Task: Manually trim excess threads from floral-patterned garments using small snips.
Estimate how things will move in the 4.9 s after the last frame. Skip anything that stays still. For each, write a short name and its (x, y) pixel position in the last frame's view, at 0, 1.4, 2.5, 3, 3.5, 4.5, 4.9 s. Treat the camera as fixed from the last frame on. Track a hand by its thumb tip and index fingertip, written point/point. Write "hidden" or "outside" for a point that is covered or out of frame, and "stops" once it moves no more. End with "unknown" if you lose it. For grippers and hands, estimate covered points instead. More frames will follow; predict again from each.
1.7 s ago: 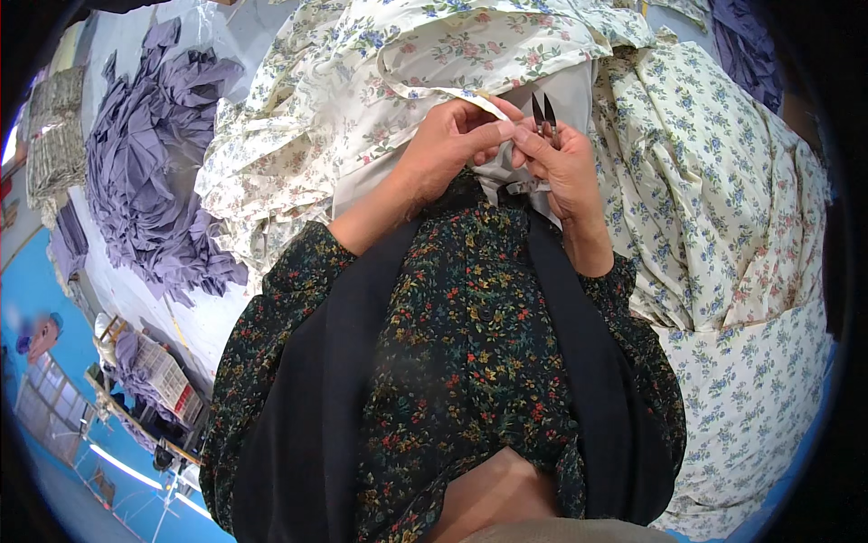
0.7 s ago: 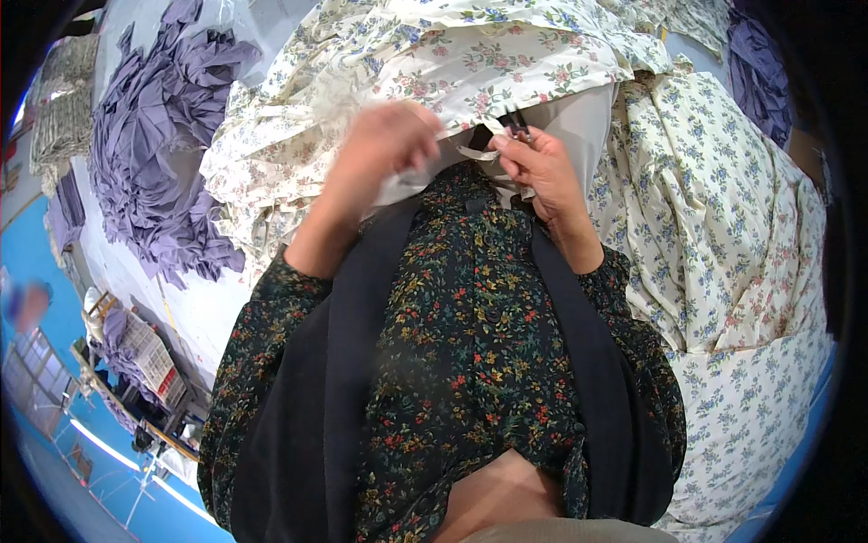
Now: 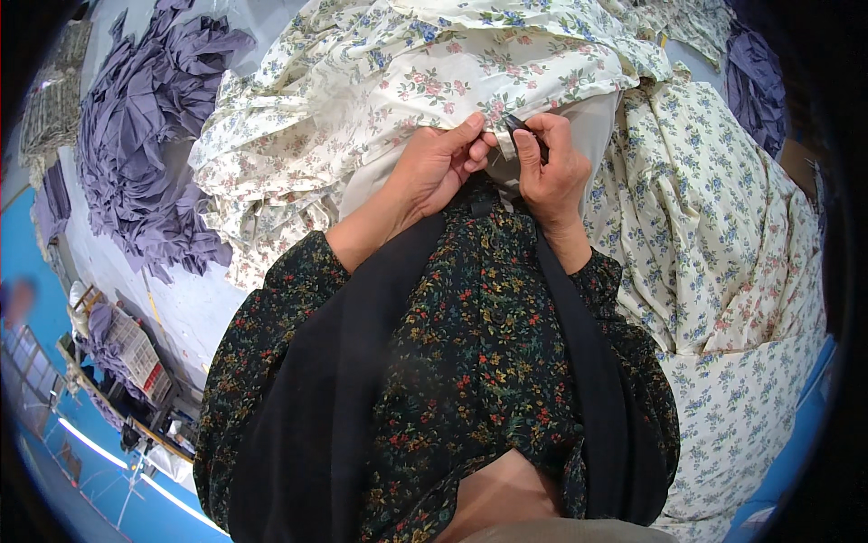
small black thread snips: (521, 130) (549, 107) (517, 107) (581, 90) (588, 166) (570, 141) (550, 137)
white floral fabric piece with ties: (448, 65) (436, 46) (432, 44) (441, 45) (461, 41) (470, 36) (463, 33)
left hand: (475, 117)/(488, 133) (477, 97)/(477, 95) (481, 93)/(481, 98) (496, 130)/(492, 130) (488, 64)/(516, 82) (537, 128)/(486, 27) (529, 121)/(470, 38)
right hand: (520, 129)/(534, 126) (539, 97)/(543, 83) (514, 111)/(529, 100) (548, 94)/(554, 86) (569, 171)/(563, 170) (571, 152)/(557, 153) (556, 137)/(558, 136)

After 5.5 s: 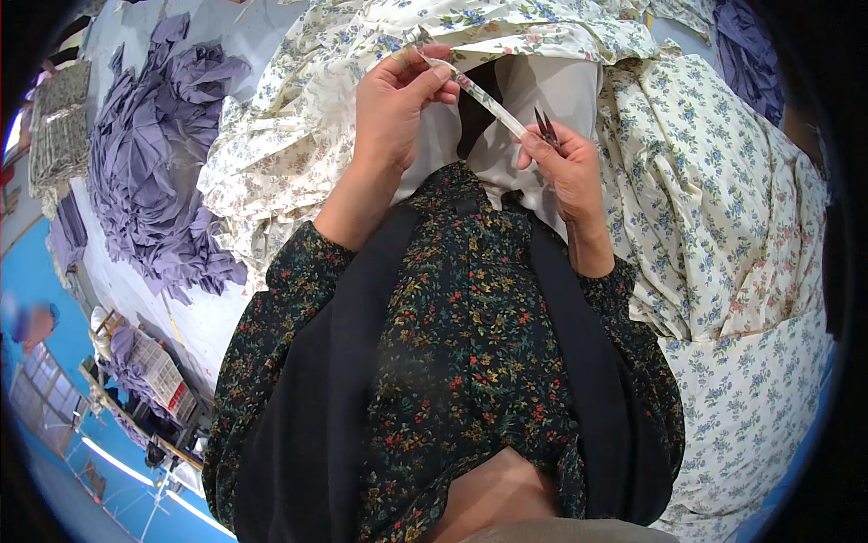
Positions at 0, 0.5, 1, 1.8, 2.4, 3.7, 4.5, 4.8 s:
small black thread snips: (548, 134) (558, 134) (541, 118) (517, 127) (516, 129) (520, 84) hidden hidden
white floral fabric piece with ties: (414, 35) (421, 40) (419, 41) (418, 41) (418, 40) (410, 28) (486, 49) outside
left hand: (450, 69)/(454, 60) (472, 87)/(470, 101) (504, 134)/(498, 143) (494, 122)/(492, 124) (495, 121)/(495, 127) (414, 118)/(433, 126) (304, 164)/(308, 144) (116, 156)/(107, 154)
right hand: (529, 136)/(521, 133) (540, 140)/(532, 137) (524, 128)/(521, 128) (522, 126)/(526, 127) (523, 126)/(528, 128) (520, 65)/(514, 42) unknown

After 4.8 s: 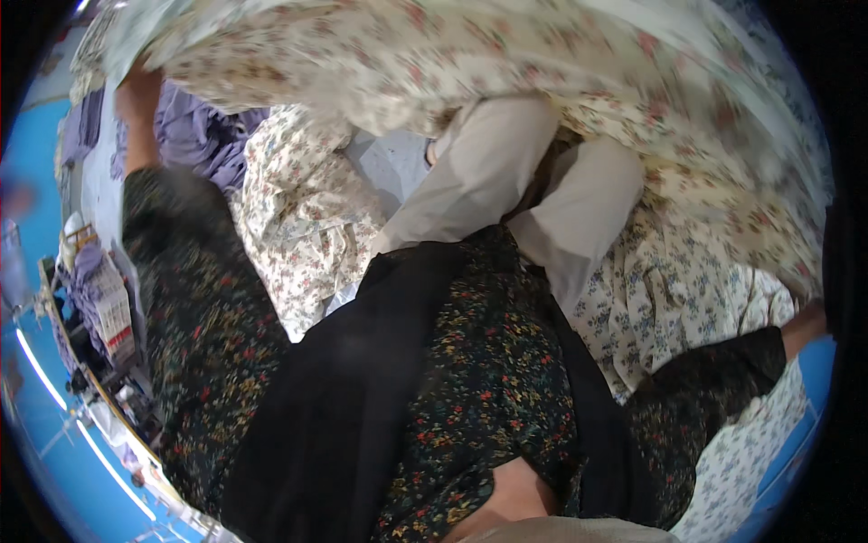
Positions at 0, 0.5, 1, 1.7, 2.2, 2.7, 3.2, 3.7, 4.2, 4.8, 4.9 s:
small black thread snips: hidden (683, 240) (604, 223) (589, 197) (575, 174) (684, 322) (686, 324) (566, 188) stops
white floral fabric piece with ties: (488, 54) (463, 123) (540, 142) (524, 133) (508, 131) (480, 115) (476, 117) (511, 127) stops
left hand: (156, 28)/(149, 19) (193, 154)/(198, 145) (540, 232)/(547, 229) (542, 175)/(539, 186) (545, 192)/(536, 198) (546, 193)/(542, 195) (544, 191)/(539, 195) stops

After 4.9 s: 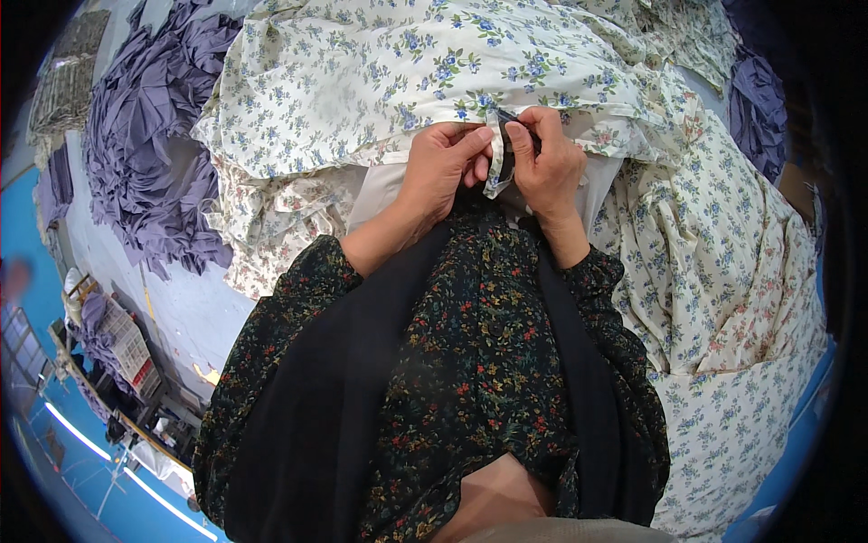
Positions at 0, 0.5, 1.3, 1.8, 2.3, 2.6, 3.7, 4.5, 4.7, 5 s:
small black thread snips: (515, 121) (523, 122) (489, 131) (515, 132) (531, 134) (528, 158) (504, 107) (536, 104) (548, 151) (548, 158)
white floral fabric piece with ties: (441, 75) (437, 76) (430, 80) (430, 80) (429, 79) (436, 67) (420, 60) (423, 58) (436, 67) (447, 79)
left hand: (488, 132)/(493, 136) (484, 129)/(491, 135) (472, 123)/(472, 143) (476, 120)/(478, 142) (474, 122)/(477, 143) (466, 117)/(479, 100) (477, 96)/(475, 94) (480, 102)/(480, 99) (493, 142)/(506, 127) (487, 155)/(511, 131)
right hand: (514, 123)/(527, 122) (520, 126)/(529, 125) (508, 129)/(498, 118) (513, 135)/(526, 126) (516, 133)/(524, 135) (534, 145)/(511, 136) (506, 113)/(518, 104) (533, 111)/(536, 115) (547, 114)/(524, 131) (526, 165)/(514, 160)

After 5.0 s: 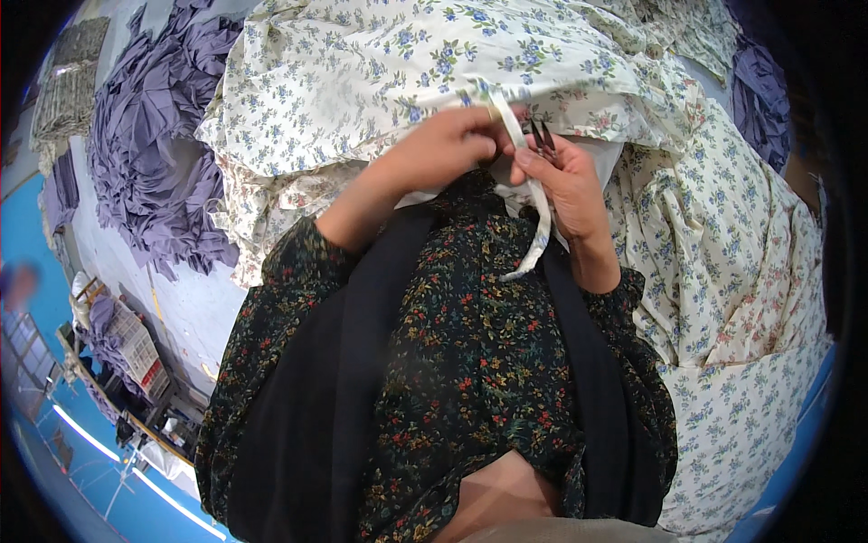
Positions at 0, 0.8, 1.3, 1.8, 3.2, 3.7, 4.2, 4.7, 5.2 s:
small black thread snips: (545, 145) (578, 178) (583, 177) (591, 174) (504, 143) (520, 145) (512, 140) (517, 162) (531, 115)
white floral fabric piece with ties: (441, 71) (479, 78) (486, 81) (487, 82) (462, 80) (442, 85) (431, 84) (438, 86) (426, 68)
left hand: (484, 144)/(508, 120) (475, 56)/(503, 61) (525, 108)/(533, 96) (538, 141)/(527, 152) (472, 152)/(465, 176) (473, 131)/(477, 154) (473, 135)/(480, 155) (478, 166)/(473, 173) (467, 109)/(469, 106)
right hand: (524, 153)/(512, 149) (560, 182)/(553, 177) (562, 179)/(556, 173) (567, 176)/(558, 169) (491, 151)/(487, 151) (517, 146)/(530, 134) (507, 143)/(523, 136) (511, 165)/(499, 172) (533, 118)/(532, 104)

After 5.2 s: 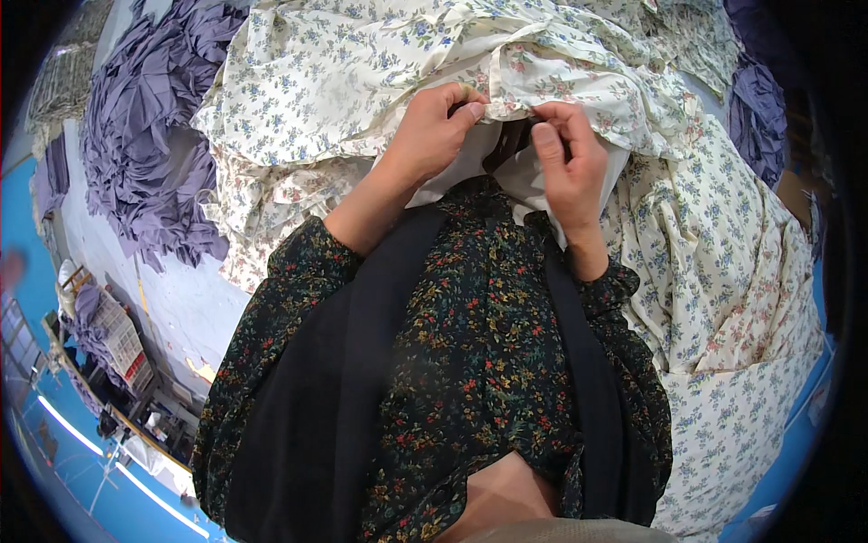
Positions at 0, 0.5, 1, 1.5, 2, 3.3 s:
small black thread snips: (545, 119) (504, 125) (515, 121) (533, 111) (526, 117) (540, 111)
right hand: (548, 123)/(546, 109) (507, 133)/(521, 119) (516, 126)/(532, 120) (527, 117)/(544, 111) (520, 123)/(537, 114) (526, 122)/(534, 114)

